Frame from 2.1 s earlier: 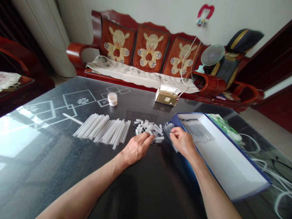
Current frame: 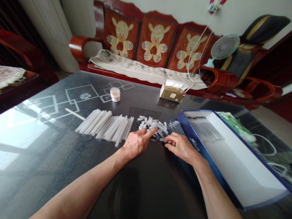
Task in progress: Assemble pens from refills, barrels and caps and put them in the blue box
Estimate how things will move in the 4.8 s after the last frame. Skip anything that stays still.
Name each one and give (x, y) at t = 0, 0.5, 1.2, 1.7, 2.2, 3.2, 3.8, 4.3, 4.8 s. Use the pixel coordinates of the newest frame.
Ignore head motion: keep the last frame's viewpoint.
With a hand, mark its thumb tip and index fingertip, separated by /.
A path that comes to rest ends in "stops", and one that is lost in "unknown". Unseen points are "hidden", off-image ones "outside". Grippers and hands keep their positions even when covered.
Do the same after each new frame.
translucent pen barrel: (157, 139) (156, 138) (156, 138) (156, 138) (156, 138) (156, 138) (157, 139) (153, 126) (147, 133)
small black pen tip: (165, 143) (160, 139) (158, 139) (157, 139) (158, 139) (158, 139) hidden hidden hidden
left hand: (149, 136)/(156, 129) (155, 141)/(156, 136) (154, 142)/(154, 138) (154, 142)/(155, 137) (154, 142)/(155, 137) (154, 142)/(155, 137) (155, 142)/(155, 138) (154, 139)/(155, 132) (149, 127)/(150, 127)
right hand: (167, 144)/(164, 144) (162, 141)/(161, 139) (159, 140)/(158, 139) (159, 140)/(158, 139) (160, 140)/(159, 139) (160, 139)/(159, 140) (160, 138)/(160, 143) (167, 131)/(163, 136) (146, 148)/(148, 153)

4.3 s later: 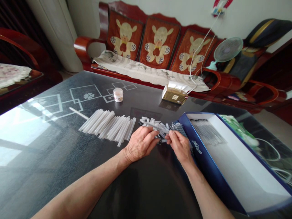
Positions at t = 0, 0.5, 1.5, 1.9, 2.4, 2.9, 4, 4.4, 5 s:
translucent pen barrel: (156, 127) (150, 134) (149, 128) (153, 131) (155, 134) (156, 136) (156, 138) (157, 139) (183, 127)
translucent pen cap: hidden hidden hidden (162, 135) (165, 132) (161, 134) (160, 138) (162, 141) (198, 133)
left hand: (157, 140)/(158, 133) (152, 128)/(152, 128) (150, 131)/(152, 126) (153, 136)/(155, 129) (155, 139)/(157, 133) (155, 140)/(155, 136) (156, 141)/(151, 143) (156, 140)/(156, 134) (150, 133)/(154, 120)
right hand: (169, 132)/(166, 137) (149, 149)/(150, 154) (158, 144)/(157, 145) (163, 139)/(160, 134) (167, 133)/(168, 132) (163, 136)/(162, 132) (161, 138)/(158, 138) (159, 141)/(158, 140) (197, 135)/(193, 132)

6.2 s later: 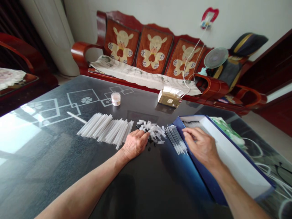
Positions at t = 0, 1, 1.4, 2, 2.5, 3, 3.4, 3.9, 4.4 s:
translucent pen barrel: hidden (126, 130) (132, 144) (144, 156) (157, 142) (141, 138) (141, 138) stops
left hand: (146, 137)/(148, 135) (124, 130)/(124, 130) (134, 132)/(139, 132) (142, 151)/(144, 154) (156, 147)/(160, 140) (152, 141)/(154, 136) (152, 140)/(154, 135) (153, 141)/(153, 136) (153, 140)/(152, 137)
right hand: (185, 133)/(181, 131) (158, 143)/(155, 143) (159, 143)/(155, 142) (160, 142)/(156, 141) (166, 139)/(163, 136) (169, 138)/(170, 139) (171, 137)/(170, 141) (168, 133)/(166, 128) (168, 132)/(163, 134)

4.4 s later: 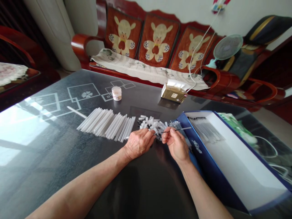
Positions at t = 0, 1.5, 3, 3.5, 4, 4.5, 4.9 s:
right hand: (171, 129)/(166, 130) (166, 130)/(163, 131) (159, 135)/(156, 133) (160, 136)/(157, 135) (157, 137)/(157, 135) (160, 136)/(158, 136) (160, 135)/(160, 141)

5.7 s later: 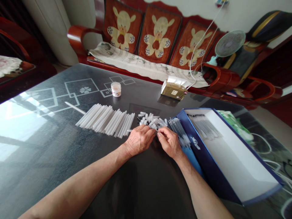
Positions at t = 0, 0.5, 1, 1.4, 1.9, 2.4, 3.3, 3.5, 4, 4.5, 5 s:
translucent pen barrel: (143, 131) (143, 131) (143, 127) (144, 123) (147, 121) (151, 125) (153, 130) (153, 131) (153, 131) (154, 130) (158, 126)
left hand: (155, 135)/(155, 133) (155, 136)/(154, 134) (153, 130)/(153, 128) (146, 118)/(148, 123) (148, 123)/(151, 120) (152, 128)/(154, 125) (154, 134)/(157, 128) (154, 134)/(156, 130) (155, 134)/(154, 134) (153, 135)/(152, 134) (153, 132)/(153, 128)

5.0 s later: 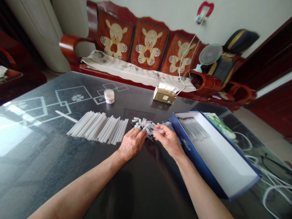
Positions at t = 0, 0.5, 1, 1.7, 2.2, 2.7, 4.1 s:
translucent pen barrel: (151, 130) (180, 123) (196, 123) hidden hidden hidden hidden
translucent pen cap: (160, 131) (197, 118) hidden hidden hidden hidden hidden
translucent pen barrel: hidden hidden hidden hidden hidden (125, 123) (152, 137)
left hand: (146, 136)/(146, 132) (146, 139)/(149, 130) (144, 138)/(149, 132) (143, 138)/(148, 134) (131, 127)/(130, 128) (130, 128)/(129, 131) (145, 139)/(150, 135)
right hand: (154, 133)/(154, 128) (186, 121)/(186, 118) (199, 119)/(200, 119) (192, 129)/(192, 128) (188, 123)/(184, 121) (159, 140)/(156, 139) (168, 138)/(169, 140)

